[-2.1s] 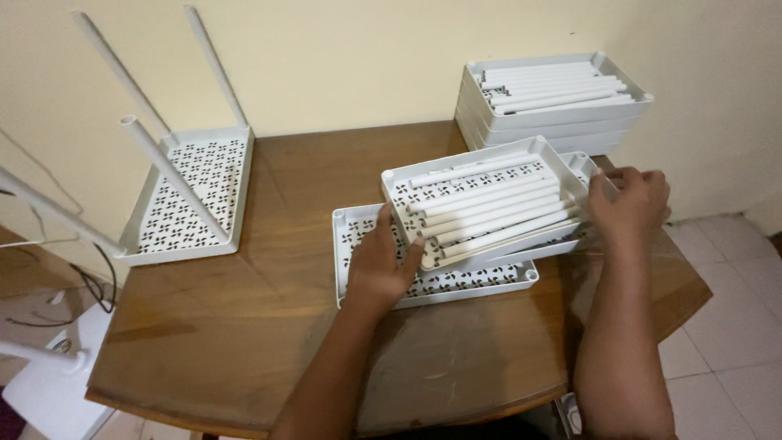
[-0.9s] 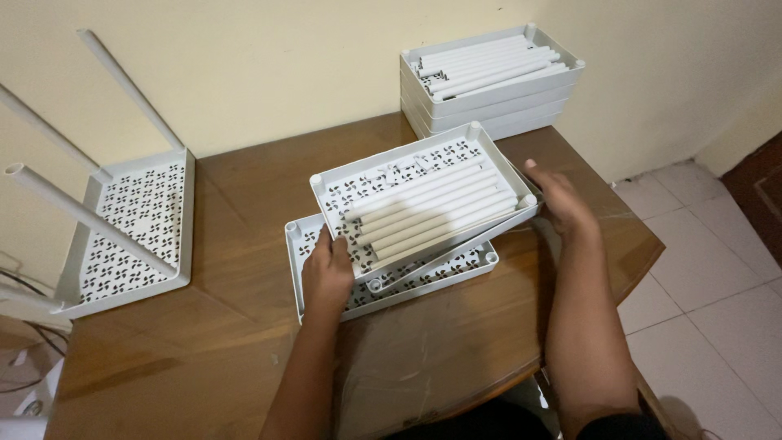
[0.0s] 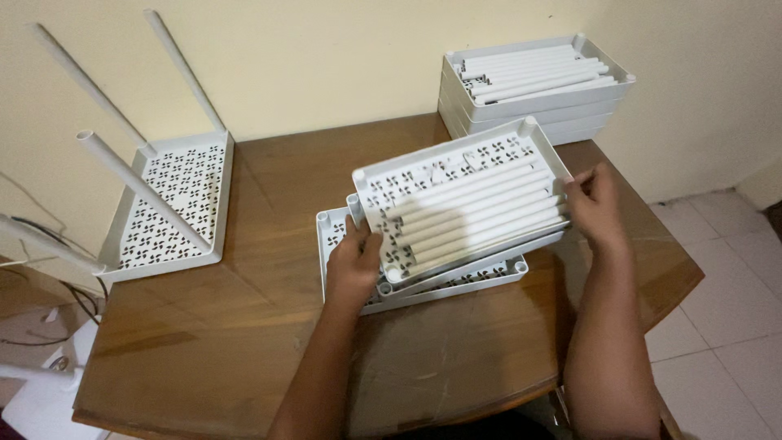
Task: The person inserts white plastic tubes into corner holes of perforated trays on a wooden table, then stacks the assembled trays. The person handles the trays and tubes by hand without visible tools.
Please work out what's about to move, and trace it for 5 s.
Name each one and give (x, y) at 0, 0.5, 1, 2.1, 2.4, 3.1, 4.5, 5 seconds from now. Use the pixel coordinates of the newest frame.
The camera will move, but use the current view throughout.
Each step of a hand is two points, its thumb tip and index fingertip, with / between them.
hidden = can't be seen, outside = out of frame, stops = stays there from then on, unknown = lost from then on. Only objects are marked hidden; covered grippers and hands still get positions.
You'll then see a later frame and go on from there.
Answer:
white perforated tray filled with tubes: (462, 199) (464, 206) (459, 214) (422, 225) (420, 225) (388, 192) (394, 199) (393, 197)
white perforated tray: (462, 224) (461, 226) (461, 228) (424, 240) (423, 240) (393, 210) stops
white perforated tray: (419, 254) (419, 254) (419, 254) (419, 254) (419, 254) (419, 254) (419, 254) (384, 232)
left hand: (378, 234)/(369, 215) (399, 232)/(375, 212) (373, 223)/(380, 243) (319, 230)/(311, 225) (325, 235)/(311, 227) (301, 216)/(306, 201) (290, 221)/(308, 222) (290, 218)/(310, 219)
right hand: (567, 183)/(577, 184) (566, 193)/(571, 192) (562, 193)/(568, 192) (521, 207)/(522, 211) (522, 205)/(520, 208) (493, 180)/(476, 173) (505, 186)/(493, 180) (500, 194)/(488, 185)

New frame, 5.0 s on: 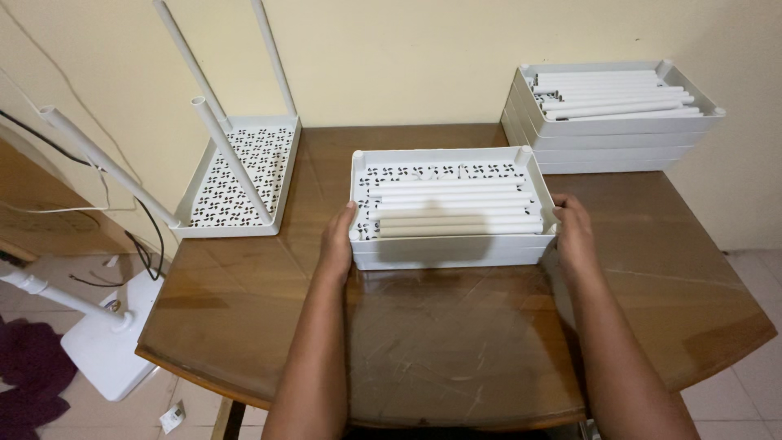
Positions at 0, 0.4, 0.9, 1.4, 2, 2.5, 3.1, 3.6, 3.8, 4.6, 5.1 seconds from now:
white perforated tray filled with tubes: (450, 198) (449, 196) (447, 194) (450, 195) (453, 195) (501, 205) (545, 206) (552, 200) (563, 193) (591, 189) (629, 183)
white perforated tray: (450, 215) (449, 213) (447, 212) (450, 214) (451, 214) (497, 223) (539, 224) (547, 218) (558, 212) (584, 208) (619, 201)
white perforated tray: (450, 227) (448, 225) (447, 224) (450, 226) (451, 226) (496, 235) (535, 236) (544, 230) (553, 225) (578, 221) (610, 214)
left hand: (350, 203)/(365, 207) (347, 198)/(363, 195) (339, 194)/(363, 190) (346, 198)/(365, 206) (339, 197)/(361, 211) (405, 243)/(392, 210) (438, 280)/(429, 209) (443, 271)/(432, 211) (447, 264)/(443, 210) (456, 269)/(452, 219) (456, 272)/(458, 225)
right hand: (559, 211)/(546, 202) (558, 210)/(545, 196) (557, 211)/(552, 198) (567, 200)/(548, 198) (558, 203)/(556, 204) (627, 205)/(605, 214) (556, 217)/(556, 212) (473, 244)/(476, 214) (455, 259)/(458, 219) (471, 250)/(482, 215) (527, 242)/(516, 215)

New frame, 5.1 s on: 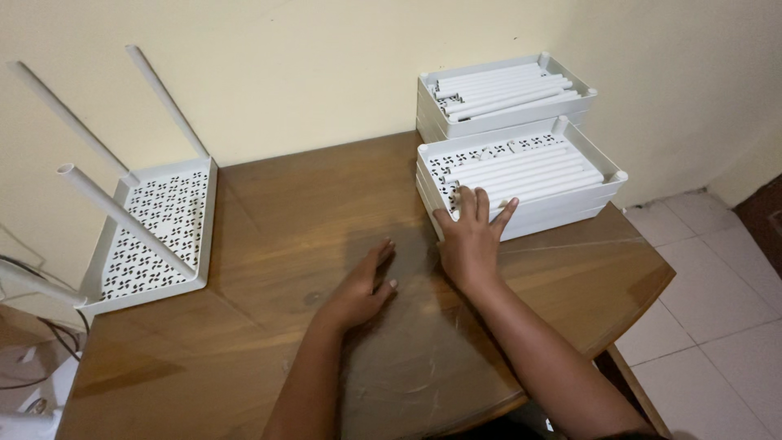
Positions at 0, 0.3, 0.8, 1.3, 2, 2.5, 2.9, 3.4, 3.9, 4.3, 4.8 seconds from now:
white perforated tray filled with tubes: (519, 171) (535, 168) (551, 165) (541, 175) stops
white perforated tray: (518, 188) (532, 186) (547, 183) (540, 190) stops
white perforated tray: (516, 200) (529, 198) (543, 195) (537, 202) stops
white perforated tray with upright tubes: (154, 235) (154, 235) (154, 235) (154, 235) (154, 235) (154, 235) (174, 248) (257, 260) (293, 259) (320, 246) (323, 242)
white plastic tube: (129, 221) (129, 221) (129, 221) (129, 221) (129, 221) (129, 221) (195, 220) (318, 221) (358, 233) (379, 240) (381, 229)
left hand: (394, 285)/(388, 239) (396, 287)/(388, 240) (398, 287)/(394, 243) (369, 285)/(360, 245) (250, 264)/(236, 263) (207, 268)/(145, 266) (234, 278)/(213, 259) (317, 308)/(318, 252) (367, 310)/(360, 262) (387, 312)/(383, 287) (394, 301)/(395, 280)
right hand: (455, 241)/(440, 217) (468, 239)/(453, 212) (485, 226)/(473, 210) (370, 265)/(363, 245) (305, 309)/(297, 275) (308, 305)/(298, 278) (307, 307)/(297, 279) (318, 270)/(320, 246) (348, 246)/(349, 261) (356, 255)/(374, 278) (359, 239)/(370, 265)

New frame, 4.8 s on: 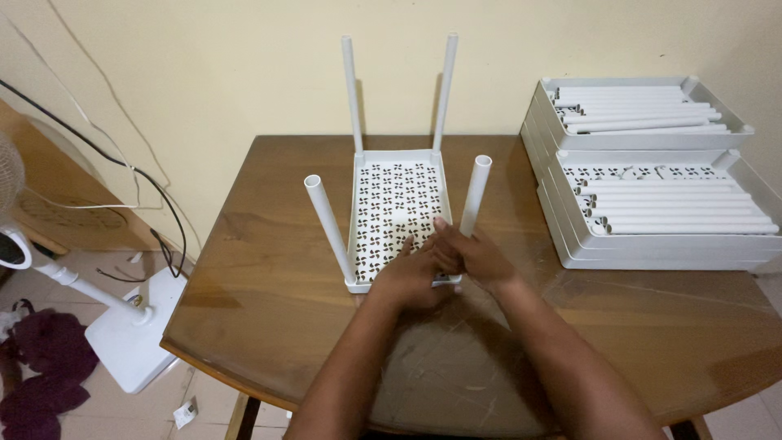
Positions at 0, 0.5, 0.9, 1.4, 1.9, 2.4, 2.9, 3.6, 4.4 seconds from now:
white plastic tube: (469, 218) (472, 211) (471, 207) (472, 223) (468, 210) (470, 213) (467, 219) (467, 206) (571, 147)
left hand: (458, 292)/(461, 273) (451, 287)/(454, 241) (464, 285)/(455, 239) (461, 298)/(459, 270) (449, 290)/(452, 248) (456, 297)/(450, 272) (453, 297)/(454, 262) (449, 284)/(453, 241) (462, 285)/(463, 242)
right hand: (441, 223)/(443, 251) (453, 207)/(448, 242) (444, 213)/(453, 247) (439, 240)/(459, 265) (445, 215)/(448, 251) (447, 244)/(457, 263) (433, 245)/(450, 268) (442, 216)/(439, 242) (533, 185)/(514, 178)

